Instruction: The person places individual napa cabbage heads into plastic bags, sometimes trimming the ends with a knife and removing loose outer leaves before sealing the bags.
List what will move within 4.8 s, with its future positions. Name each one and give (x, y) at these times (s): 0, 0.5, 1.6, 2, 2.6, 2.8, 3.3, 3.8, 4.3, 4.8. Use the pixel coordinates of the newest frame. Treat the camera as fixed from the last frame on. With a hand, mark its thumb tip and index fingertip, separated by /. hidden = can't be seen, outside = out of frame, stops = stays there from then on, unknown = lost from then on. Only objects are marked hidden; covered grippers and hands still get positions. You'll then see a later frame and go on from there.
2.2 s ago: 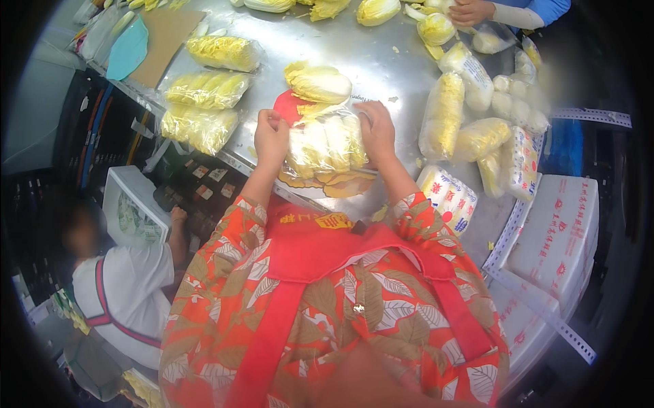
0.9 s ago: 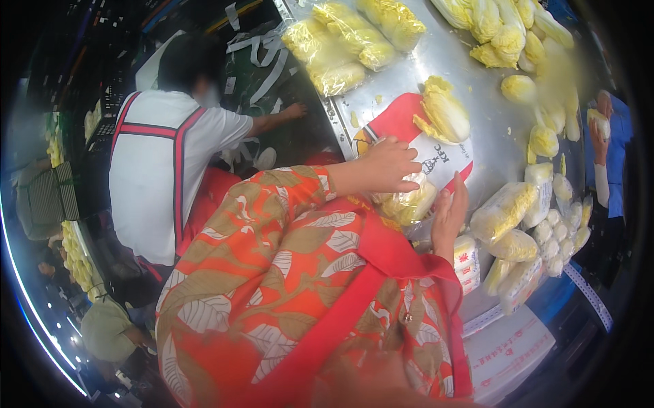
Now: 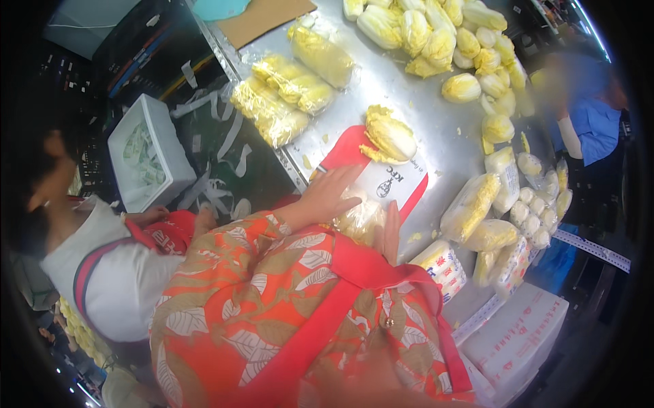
clear plastic pack of cabbages: (360, 217) (359, 211) (347, 28) (326, 51) (333, 46) stops
napa cabbage head: (390, 135) (390, 135) (390, 135) (390, 135) (390, 135) (390, 135) (392, 133) (383, 152) (382, 133) (360, 156)
red and white KFC mat: (380, 182) (380, 182) (380, 182) (380, 182) (380, 182) (380, 182) (380, 182) (380, 182) (374, 196) (442, 253)
left hand: (358, 200)/(359, 166) (348, 185)/(340, 149) (329, 4)/(320, 13) (314, 26)/(304, 36) (295, 12)/(292, 13) (253, 25)/(252, 30) (363, 155)/(375, 135) (366, 156)/(403, 135) (380, 144)/(387, 120) (369, 162)/(364, 139)
right hand: (379, 225)/(392, 205) (379, 234)/(399, 218) (381, 36)/(387, 43) (358, 54)/(350, 71) (381, 60)/(382, 64) (396, 110)/(405, 97) (390, 157)/(418, 129) (380, 176)/(405, 157) (382, 224)/(397, 216) (454, 293)/(464, 281)

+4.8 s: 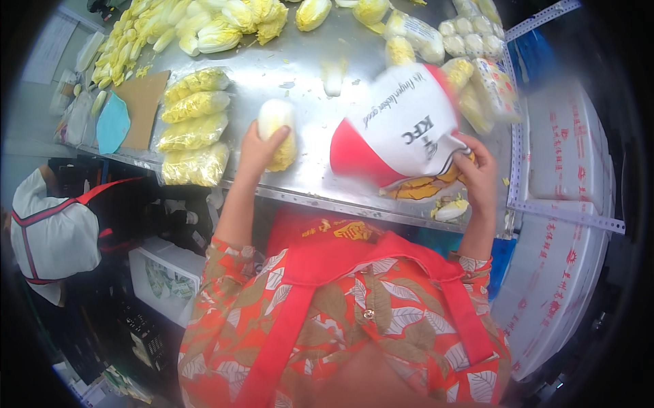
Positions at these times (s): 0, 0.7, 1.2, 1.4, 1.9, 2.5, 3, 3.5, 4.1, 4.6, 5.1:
napa cabbage head: (277, 133) (302, 148) (302, 148) (302, 148) (302, 148) (302, 148) (314, 129) (316, 126) (373, 161) (347, 159) (357, 174)
red and white KFC mat: (401, 133) (345, 186) (312, 262) (268, 199) (269, 144) hidden hidden hidden hidden hidden hidden
knife: hidden hidden hidden hidden hidden (444, 193) (444, 193) (444, 193) (456, 182) (533, 185) (494, 250)
left hand: (284, 130)/(270, 119) (326, 247)/(317, 215) (282, 277)/(278, 268) (237, 260)/(235, 251) (286, 278)/(287, 276) (278, 209)/(278, 209) (330, 146)/(315, 112) (323, 142)/(312, 109) (377, 155)/(383, 145) (347, 145)/(362, 143) (364, 173)/(370, 164)
right hand: (457, 155)/(455, 137) (399, 172)/(399, 148) (321, 235)/(313, 223) (295, 183)/(292, 174) (286, 160)/(286, 159) (314, 263)/(324, 257) (472, 339)/(477, 329) (552, 209)/(544, 211) (455, 185)/(459, 176) (529, 188)/(536, 188) (475, 250)/(476, 250)

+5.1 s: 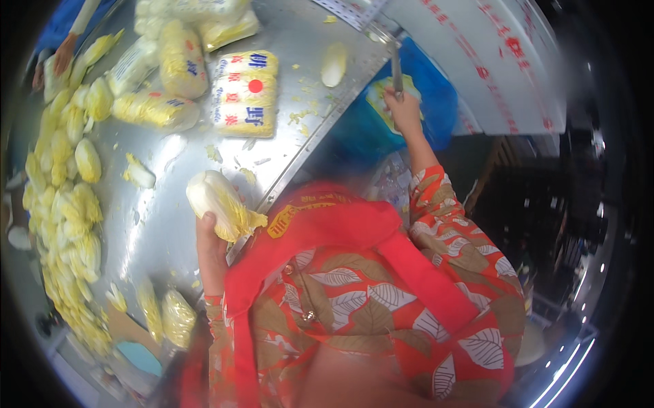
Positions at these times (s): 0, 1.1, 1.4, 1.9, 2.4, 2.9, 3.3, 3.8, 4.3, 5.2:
napa cabbage head: (220, 205) (382, 118) (386, 116) (392, 109) (393, 116) (390, 114) (395, 105) (390, 102) (390, 94) (387, 102)
knife: (396, 73) (445, 126) (409, 116) (407, 111) (404, 118) (407, 133) (437, 102) (434, 86) (444, 70) (430, 81)
left hand: (209, 213)/(220, 182) (397, 127)/(387, 102) (398, 130)/(394, 101) (401, 124)/(399, 95) (406, 131)/(399, 104) (401, 130)/(395, 103) (407, 123)/(397, 90) (391, 81)/(386, 82) (399, 80)/(395, 83) (400, 86)/(400, 89)
right hand: (383, 96)/(385, 92) (438, 136)/(437, 136) (411, 138)/(416, 141) (409, 133)/(412, 138) (408, 139)/(410, 143) (402, 142)/(406, 150) (421, 114)/(414, 115) (421, 101)/(413, 88) (424, 94)/(423, 79) (422, 106)/(415, 91)

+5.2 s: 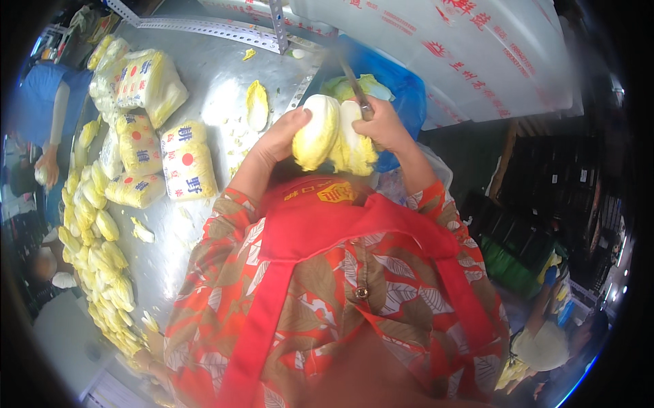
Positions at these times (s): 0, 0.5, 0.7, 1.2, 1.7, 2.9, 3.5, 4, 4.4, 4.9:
napa cabbage head: (316, 131) (319, 122) (327, 125) (322, 119) (326, 122) (329, 125) (331, 125) (333, 126) (331, 126) (312, 127)
knife: (356, 90) (372, 81) (349, 80) (362, 79) (361, 80) (371, 86) (363, 101) (360, 94) (369, 83) (378, 72)
left hand: (314, 113)/(330, 108) (304, 98)/(329, 102) (313, 97)/(334, 100) (330, 105)/(332, 95) (334, 111)/(333, 98) (315, 99)/(331, 101) (325, 105)/(330, 98) (347, 133)/(338, 104) (348, 143)/(341, 105) (309, 105)/(326, 99)
right hand: (353, 124)/(346, 106) (370, 108)/(376, 89) (342, 114)/(347, 99) (353, 109)/(349, 95) (352, 99)/(355, 94) (353, 118)/(360, 96) (337, 128)/(343, 108) (340, 132)/(346, 108) (347, 133)/(344, 110) (359, 108)/(365, 91)

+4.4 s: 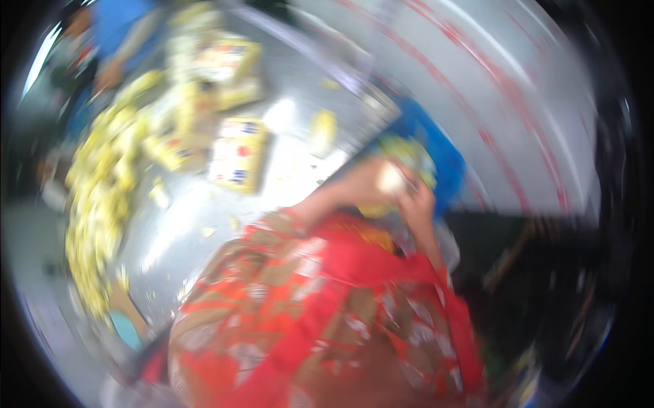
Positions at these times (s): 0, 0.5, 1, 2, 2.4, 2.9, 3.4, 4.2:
napa cabbage head: (388, 184) (371, 178) (390, 183) (378, 164) (381, 181) (372, 178) (376, 182) (359, 186)
knife: (430, 159) (439, 153) (426, 160) (432, 161) (412, 149) (406, 150) (399, 155) (420, 157)
left hand: (397, 203)/(402, 169) (376, 159)/(390, 160) (391, 172)/(390, 166) (371, 151)/(393, 154) (384, 165)/(389, 161) (384, 183)/(382, 156) (381, 192)/(384, 156) (378, 177)/(380, 172)
right hand: (397, 194)/(401, 174) (414, 178)/(422, 165) (401, 181)/(409, 168) (410, 181)/(423, 167) (388, 178)/(398, 161) (385, 181)/(390, 164) (388, 189)/(392, 169) (407, 177)/(408, 177)

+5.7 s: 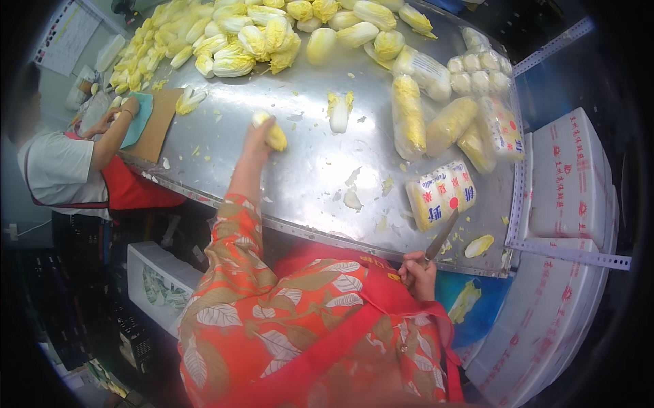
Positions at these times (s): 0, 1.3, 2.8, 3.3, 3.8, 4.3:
napa cabbage head: (270, 132) (229, 88) stops
knife: (439, 240) (434, 241) (488, 201) (486, 225) (454, 231) (425, 192)
printed bag of cabbages: (441, 195) (441, 195) (437, 198) (432, 196) (411, 206) (376, 174)
left hand: (271, 115)/(268, 114) (262, 82)/(249, 64) (402, 215)/(433, 197) (447, 183)/(450, 155) (408, 195)/(403, 175) (362, 177)/(346, 153)
right hand: (409, 263)/(407, 257) (414, 248)/(417, 242) (471, 205)/(470, 199) (468, 232)/(463, 226) (437, 245)/(436, 235) (424, 216)/(421, 215)

